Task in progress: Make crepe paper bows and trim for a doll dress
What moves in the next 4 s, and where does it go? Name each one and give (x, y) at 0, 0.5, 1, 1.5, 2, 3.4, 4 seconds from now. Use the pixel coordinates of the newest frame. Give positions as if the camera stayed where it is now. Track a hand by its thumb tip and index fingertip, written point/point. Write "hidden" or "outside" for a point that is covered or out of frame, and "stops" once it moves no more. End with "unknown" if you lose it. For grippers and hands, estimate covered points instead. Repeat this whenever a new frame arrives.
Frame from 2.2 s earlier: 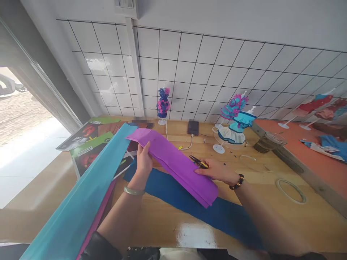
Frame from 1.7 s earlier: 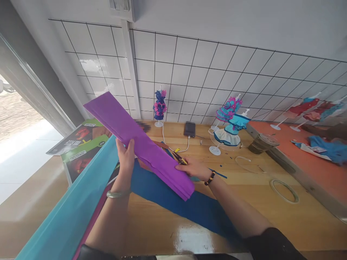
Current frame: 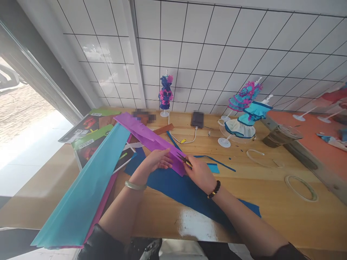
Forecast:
black and yellow thread snips: (187, 162) (198, 171) (201, 181) (201, 182) (200, 180) (195, 176) (195, 176)
left hand: (171, 149)/(171, 156) (174, 158)/(174, 157) (175, 159)/(172, 156) (175, 159)/(173, 157) (184, 165)/(184, 165) stops
right hand: (185, 164)/(183, 162) (197, 163)/(193, 175) (195, 170)/(192, 182) (195, 172)/(191, 183) (194, 169)/(190, 180) (190, 166)/(189, 178) (190, 166)/(188, 178)

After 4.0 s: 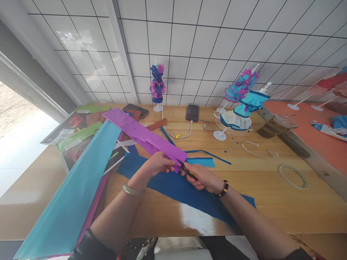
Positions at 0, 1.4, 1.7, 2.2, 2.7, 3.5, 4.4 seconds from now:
black and yellow thread snips: (189, 173) (185, 169) (185, 169) (184, 168) (183, 166) (182, 166) (179, 164)
left hand: (178, 163)/(178, 163) (178, 163)/(178, 163) (178, 163)/(178, 163) (178, 163)/(179, 163) (172, 154)/(173, 157) (171, 159)/(170, 157) (171, 159)/(170, 158)
right hand: (184, 162)/(183, 174) (180, 159)/(180, 171) (180, 159)/(181, 171) (179, 158)/(180, 170) (179, 157)/(180, 169) (177, 157)/(177, 168) (174, 154)/(174, 166)

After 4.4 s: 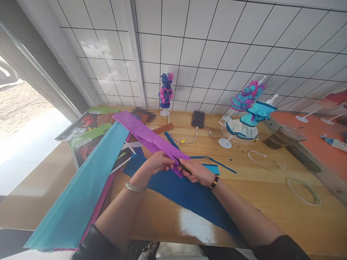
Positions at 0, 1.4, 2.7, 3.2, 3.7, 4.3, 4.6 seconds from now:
black and yellow thread snips: (184, 168) (182, 167) (181, 166) (179, 164) (178, 163) stops
left hand: (177, 163)/(176, 162) (171, 157)/(170, 155) (171, 158)/(167, 155) (172, 158)/(170, 156) (172, 158)/(170, 156) (167, 152)/(165, 152) (167, 154)/(165, 152)
right hand: (180, 159)/(180, 170) (177, 157)/(179, 168) (176, 157)/(180, 168) (174, 155)/(175, 166) (173, 155)/(174, 165) (173, 154)/(177, 163) (172, 154)/(173, 164)

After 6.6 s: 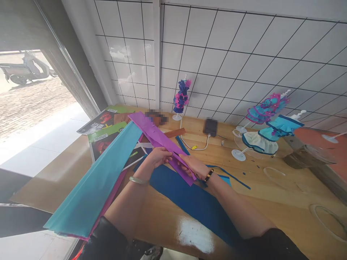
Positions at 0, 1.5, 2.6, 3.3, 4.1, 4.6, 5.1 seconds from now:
black and yellow thread snips: (181, 160) (178, 158) (175, 154) (173, 153) (171, 151) (171, 151) (215, 156)
left hand: (174, 154)/(173, 153) (170, 150)/(168, 151) (170, 152)/(168, 150) (170, 152)/(168, 150) (169, 152)/(168, 147) (169, 152)/(167, 147) (174, 154)/(173, 152)
right hand: (179, 154)/(179, 165) (175, 152)/(179, 162) (175, 151)/(175, 162) (171, 149)/(172, 160) (169, 147)/(170, 158) (170, 148)/(173, 158) (215, 153)/(213, 162)

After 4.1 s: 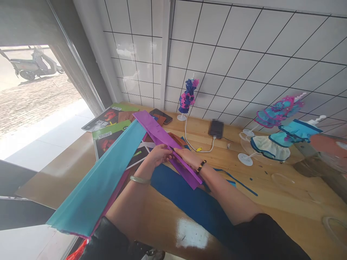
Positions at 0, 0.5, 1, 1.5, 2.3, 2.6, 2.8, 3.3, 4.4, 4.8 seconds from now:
folded purple crepe paper sheet: (162, 137) (162, 137) (167, 143) stops
black and yellow thread snips: (176, 152) (177, 152) (221, 159) (267, 185) (275, 194) stops
narrow purple crepe paper strip: hidden hidden (186, 174) (192, 176) (187, 188) (189, 192) (192, 198) (227, 244) (251, 223) (239, 211)
left hand: (174, 153)/(172, 148) (174, 153)/(171, 148) (179, 156)/(177, 153) (182, 154)/(182, 153) (193, 162)/(194, 155) (197, 165)/(197, 155) (206, 168)/(204, 156) (254, 213)/(243, 175) (253, 224)/(245, 226) (215, 172)/(211, 174)
right hand: (174, 148)/(174, 159) (175, 149)/(177, 159) (222, 157)/(220, 165) (271, 190)/(270, 187) (243, 191)/(240, 192) (264, 204)/(257, 203) (253, 195)/(244, 193) (253, 204)/(241, 190) (259, 227)/(255, 232) (264, 224)/(258, 226)

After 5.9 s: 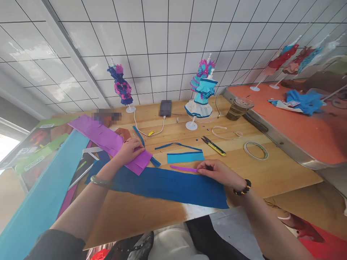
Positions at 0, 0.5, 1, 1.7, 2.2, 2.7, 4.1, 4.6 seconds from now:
narrow purple crepe paper strip: (184, 169) (186, 172) (188, 166) (187, 159) (186, 159) (186, 158) (188, 163) (188, 163)
white tape roll: (256, 150) (256, 150) (256, 150) (256, 150) (256, 150) (256, 150) hidden (252, 159)
left hand: (144, 149)/(144, 150) (183, 168)/(182, 167) (178, 164)/(181, 164) (172, 161)/(173, 165) (168, 160)/(171, 155) (167, 160)/(169, 153) (168, 156)/(171, 151) (170, 155)/(173, 152)
right hand: (199, 171)/(198, 174) (199, 170)/(200, 174) (199, 167)/(201, 171) (205, 157)/(205, 158) (205, 157)/(204, 155) (206, 156)/(204, 154) unknown

